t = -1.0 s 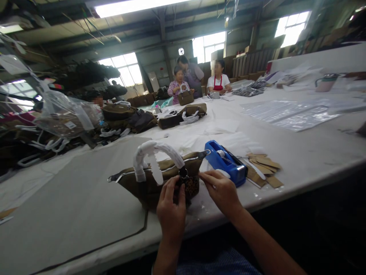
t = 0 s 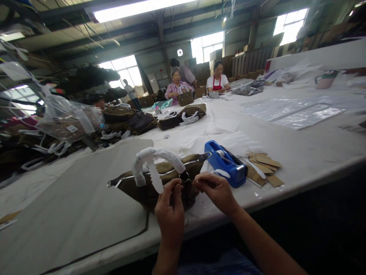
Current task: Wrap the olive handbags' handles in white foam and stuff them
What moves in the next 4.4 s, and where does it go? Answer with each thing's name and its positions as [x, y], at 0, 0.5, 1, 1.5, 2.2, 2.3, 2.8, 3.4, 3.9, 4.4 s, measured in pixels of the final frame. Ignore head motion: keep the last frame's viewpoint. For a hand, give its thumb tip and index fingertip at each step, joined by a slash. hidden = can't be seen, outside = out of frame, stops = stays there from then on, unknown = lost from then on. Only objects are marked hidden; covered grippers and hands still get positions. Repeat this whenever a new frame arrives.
left hand: [179, 187]/[180, 181] [184, 187]/[180, 181] [183, 189]/[181, 185] [183, 192]/[182, 188] [184, 193]/[183, 189] [185, 194]/[184, 189] [184, 183]/[184, 184] [173, 188]/[176, 185] [182, 188]/[188, 184] [193, 191]/[192, 185]
right hand: [195, 184]/[194, 184] [192, 185]/[188, 184] [190, 186]/[187, 187] [188, 187]/[185, 188] [189, 185]/[183, 185] [189, 186]/[184, 184] [186, 188]/[185, 183] [205, 188]/[202, 186] [209, 183]/[208, 184] [198, 187]/[196, 183]

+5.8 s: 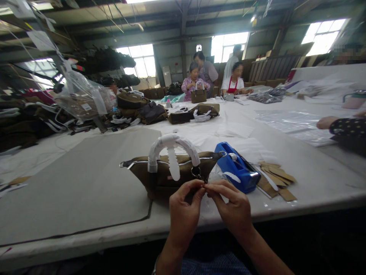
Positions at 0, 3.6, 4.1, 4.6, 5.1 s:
dark flower charm with tassels and ring: [202, 189] hidden hidden [200, 169] [202, 175]
white foam sheet: hidden [205, 130] [206, 117] [217, 114] [247, 221]
right hand: [208, 190]/[202, 186] [209, 122]/[210, 120] [214, 108]/[212, 110] [233, 96]/[226, 101] [276, 176]/[255, 160]

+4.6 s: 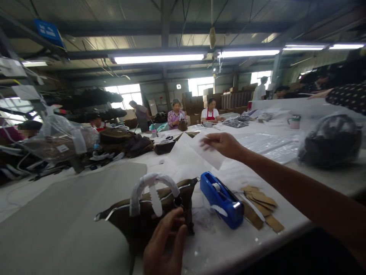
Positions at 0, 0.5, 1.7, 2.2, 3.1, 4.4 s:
dark flower charm with tassels and ring: [183, 216] [186, 224] hidden [189, 248] [191, 246] [188, 239]
white foam sheet: [193, 155] outside [202, 249] [204, 263] [201, 251] [196, 257]
left hand: [183, 226]/[180, 211] [208, 245]/[209, 260] unknown
right hand: [202, 141]/[199, 143] [243, 219]/[228, 199] [213, 226]/[206, 221] [201, 230]/[195, 239] [189, 231]/[185, 227] [198, 237]/[193, 233]

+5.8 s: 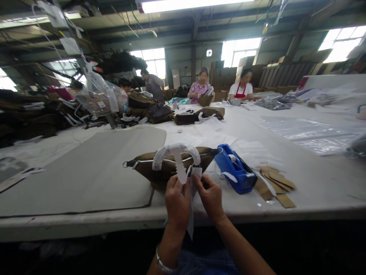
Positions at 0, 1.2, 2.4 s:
left hand: [187, 180]/[186, 171] [193, 182]/[193, 182] [196, 178]/[192, 177]
right hand: [194, 177]/[194, 181] [197, 176]/[197, 189] [249, 162]/[247, 165]

